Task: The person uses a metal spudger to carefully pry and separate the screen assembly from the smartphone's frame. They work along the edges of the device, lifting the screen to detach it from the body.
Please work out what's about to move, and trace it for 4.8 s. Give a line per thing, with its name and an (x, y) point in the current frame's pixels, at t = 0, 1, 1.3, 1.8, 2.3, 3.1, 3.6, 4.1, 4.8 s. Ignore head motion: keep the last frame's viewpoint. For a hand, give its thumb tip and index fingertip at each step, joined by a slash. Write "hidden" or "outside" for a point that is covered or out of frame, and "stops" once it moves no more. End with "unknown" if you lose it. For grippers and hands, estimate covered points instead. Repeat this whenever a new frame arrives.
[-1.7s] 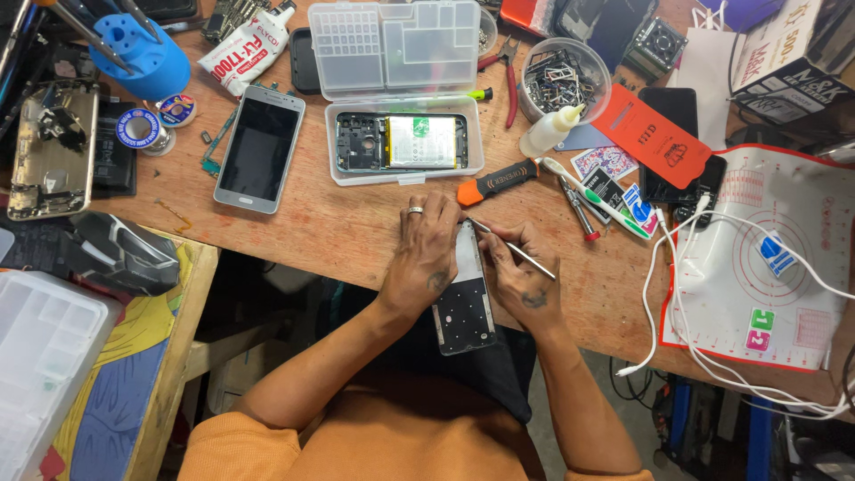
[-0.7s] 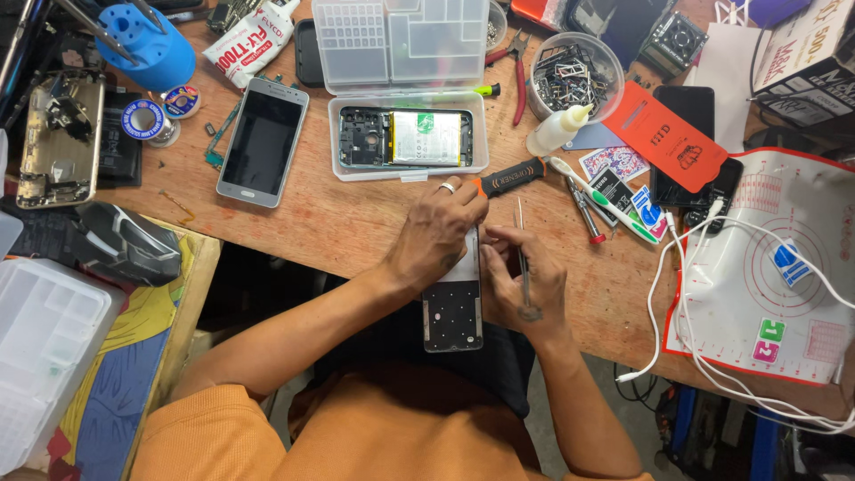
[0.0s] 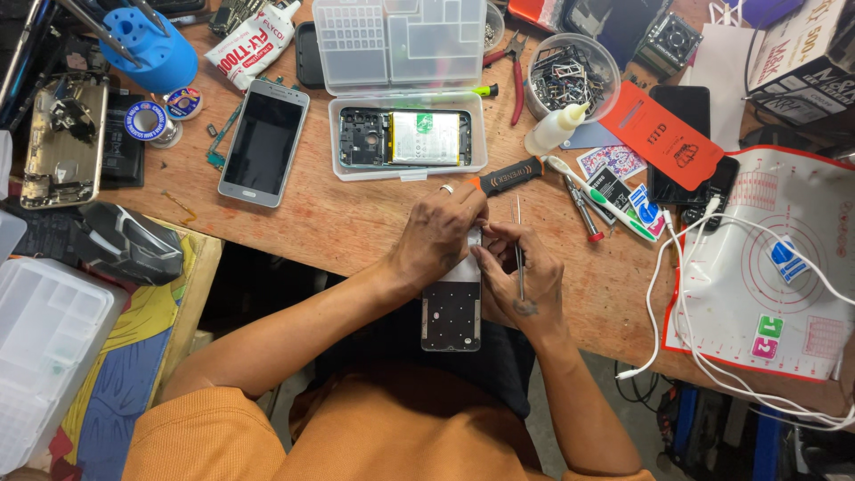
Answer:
black and silver phone frame: (452, 285) (455, 285) (454, 287) (446, 286) (446, 285) (448, 289) (448, 282) (407, 254) (405, 232)
thin metal spudger: (520, 254) (521, 253) (521, 253) (522, 250) (522, 252) (517, 255) (552, 269) (518, 259) (500, 222)
left hand: (467, 218)/(475, 216) (478, 193)/(465, 199) (474, 226)/(471, 219) (477, 224)/(481, 217) (471, 216)/(478, 209) (480, 297)/(447, 231) (475, 301)/(449, 223) (436, 262)/(402, 181) (436, 244)/(406, 161)
right hand: (477, 250)/(495, 226) (478, 251)/(495, 227) (476, 251)/(496, 227) (471, 256)/(499, 224) (471, 255)/(498, 222) (473, 255)/(495, 226) (534, 260)/(537, 230) (477, 274)/(516, 218) (460, 244)/(505, 191)

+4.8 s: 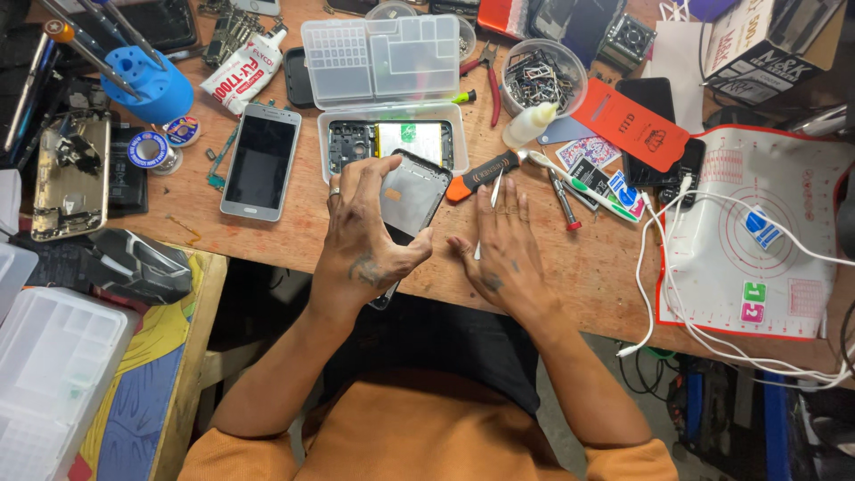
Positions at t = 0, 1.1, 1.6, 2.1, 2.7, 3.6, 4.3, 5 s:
black and silver phone frame: (397, 227) (378, 225) (380, 223) (422, 241) (442, 262) (443, 256) (466, 289) (466, 293)
thin metal spudger: (488, 214) hidden hidden (521, 280) (542, 261) (518, 284) (509, 285) (507, 287)
orange and black utility knife: (486, 172) (480, 189) stops
left hand: (426, 236)/(392, 161) (407, 233)/(372, 153) (408, 230)/(375, 148) (448, 257)/(428, 176) (470, 287)/(464, 219) (481, 263)/(454, 197) (478, 233)/(474, 220) (472, 238)/(469, 229)
right hand: (452, 239)/(489, 184) (421, 308)/(393, 291) (426, 288)/(412, 277) (505, 312)/(487, 267) (536, 269)/(537, 248) (507, 267)/(514, 264) (498, 267)/(506, 266) (495, 271)/(496, 265)

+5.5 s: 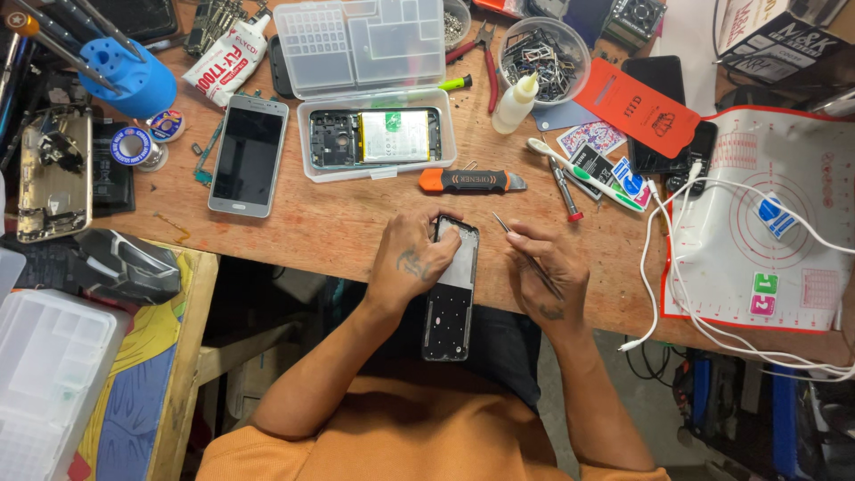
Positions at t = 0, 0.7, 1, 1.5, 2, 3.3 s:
thin metal spudger: (529, 257) (494, 280) (491, 283) (495, 280) (500, 266) (502, 266)
right hand: (510, 251)/(512, 241) (480, 268)/(493, 269) (480, 267)/(491, 277) (483, 262)/(495, 268) (493, 260)/(491, 251) (485, 250)/(501, 257)

